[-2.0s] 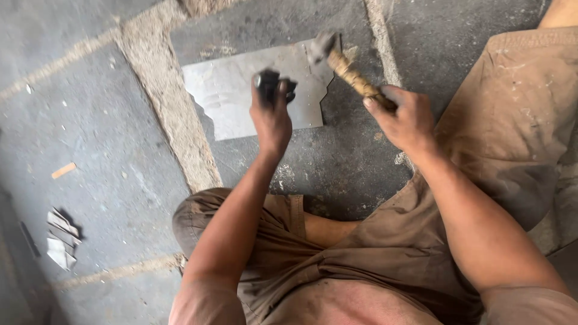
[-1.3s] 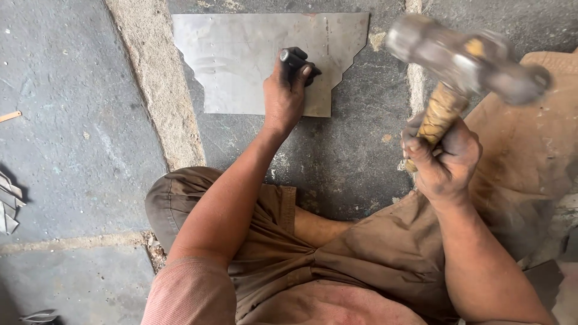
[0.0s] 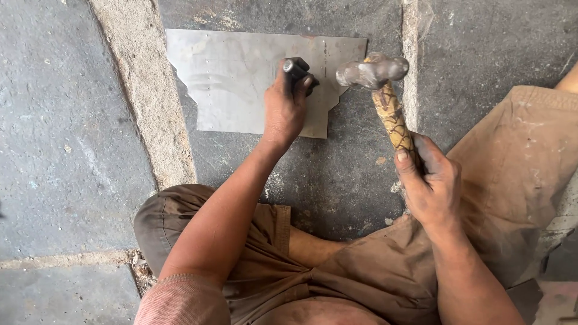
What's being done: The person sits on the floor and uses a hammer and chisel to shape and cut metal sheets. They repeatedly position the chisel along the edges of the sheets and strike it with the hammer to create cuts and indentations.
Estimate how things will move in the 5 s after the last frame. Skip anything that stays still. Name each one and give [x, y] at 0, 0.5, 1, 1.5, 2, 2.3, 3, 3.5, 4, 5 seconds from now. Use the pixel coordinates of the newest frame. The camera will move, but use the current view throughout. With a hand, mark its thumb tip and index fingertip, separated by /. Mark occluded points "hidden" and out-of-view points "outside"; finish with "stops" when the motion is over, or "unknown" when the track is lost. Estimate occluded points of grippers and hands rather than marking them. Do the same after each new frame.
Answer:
ball-peen hammer with yellow wrapped handle: [388, 110] [488, 146] [360, 115] [356, 105] [433, 75] [431, 108] stops
dark steel chisel: [294, 74] [298, 73] [288, 71] [283, 63] [315, 84] [413, 181] stops
large grey metal sheet with stepped edges: [264, 83] [264, 83] [264, 83] [264, 83] [264, 83] [269, 88] [271, 80] [267, 88] [306, 124] [270, 149]
left hand: [306, 76]/[302, 64] [309, 79]/[302, 63] [295, 74]/[292, 61] [286, 62]/[271, 57] [321, 89]/[312, 86] [229, 58]/[192, 56] [214, 54]/[155, 53] [163, 55]/[181, 57] [168, 104]/[201, 100] [200, 185]/[186, 153]
right hand: [398, 152]/[399, 143] [464, 193]/[450, 174] [373, 147]/[385, 132] [370, 130]/[384, 120] [406, 114]/[429, 102] [321, 165]/[324, 127] [316, 164]/[312, 131] [358, 103]/[356, 102] [431, 110]/[405, 94] [370, 193]/[346, 166]

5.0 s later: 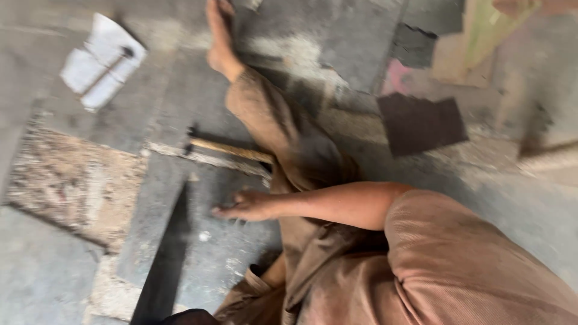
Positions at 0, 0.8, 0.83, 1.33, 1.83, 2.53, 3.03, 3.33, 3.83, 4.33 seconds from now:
ball-peen hammer with yellow wrapped handle: [228, 150] [228, 150] [228, 150] [228, 150] [228, 150] [228, 150] [228, 150] [228, 150] [219, 155] [214, 197]
large grey metal sheet with stepped edges: [168, 257] [220, 56] [242, 34] hidden hidden hidden hidden hidden hidden hidden
left hand: [158, 307]/[146, 305] [276, 263]/[265, 253] [273, 260]/[265, 252] [283, 245]/[281, 242] [281, 247]/[278, 245] [276, 253]/[273, 251] [288, 260]/[278, 249] [291, 249]/[280, 242] [234, 217]/[244, 214] [224, 213]/[234, 211]
right hand: [218, 210]/[230, 212] [285, 66]/[284, 53] [300, 35]/[302, 22] [361, 113]/[361, 114] [314, 59]/[315, 63] [432, 127]/[411, 92] [405, 126]/[395, 104] [280, 163]/[291, 145] [262, 148]/[266, 121] [235, 163]/[237, 160]

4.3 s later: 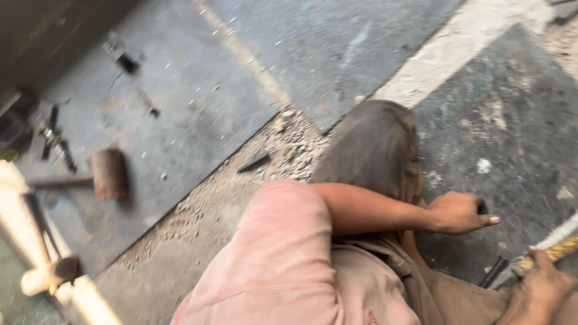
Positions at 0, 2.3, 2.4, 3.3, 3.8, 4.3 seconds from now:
ball-peen hammer with yellow wrapped handle: [555, 253] [171, 49] [171, 49] hidden hidden hidden
left hand: [502, 221]/[481, 213] [381, 181]/[386, 183] [339, 153]/[354, 132] [436, 178]/[437, 170] [445, 233]/[448, 225] [415, 246]/[423, 238]
right hand: [534, 249]/[532, 250] [491, 244]/[484, 248] [481, 243]/[475, 248] outside outside outside

